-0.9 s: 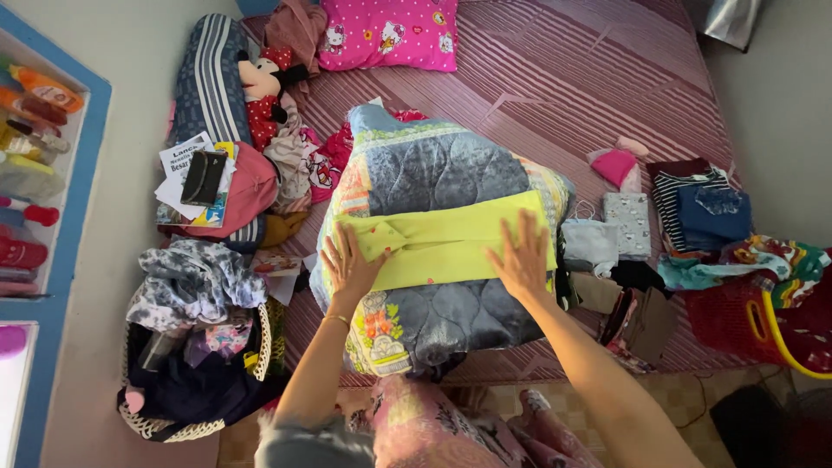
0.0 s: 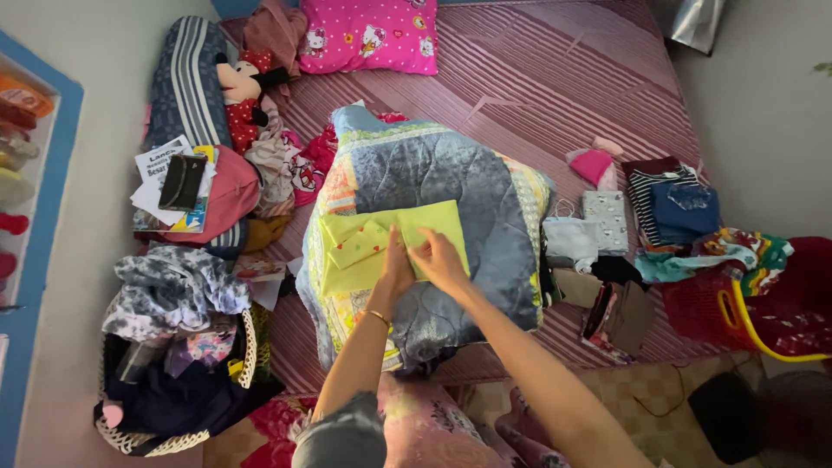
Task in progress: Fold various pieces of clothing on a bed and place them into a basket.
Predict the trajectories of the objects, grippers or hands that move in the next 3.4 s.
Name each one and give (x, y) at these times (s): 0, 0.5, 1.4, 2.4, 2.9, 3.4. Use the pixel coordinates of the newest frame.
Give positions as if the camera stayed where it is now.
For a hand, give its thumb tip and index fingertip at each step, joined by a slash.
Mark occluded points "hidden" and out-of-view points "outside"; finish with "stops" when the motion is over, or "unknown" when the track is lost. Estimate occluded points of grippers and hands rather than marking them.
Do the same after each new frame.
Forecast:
yellow shirt: (393, 246) (392, 248) (363, 247) (422, 200) (437, 236) (429, 236)
left hand: (395, 227)/(429, 229) (415, 249)/(414, 230) (340, 257)/(336, 242) (366, 233)/(393, 233) (412, 259)/(402, 246) (403, 259)/(386, 244)
right hand: (412, 250)/(422, 230) (455, 247)/(468, 233) (391, 258)/(395, 235) (437, 236)/(435, 218) (460, 248)/(473, 223) (464, 252)/(475, 229)

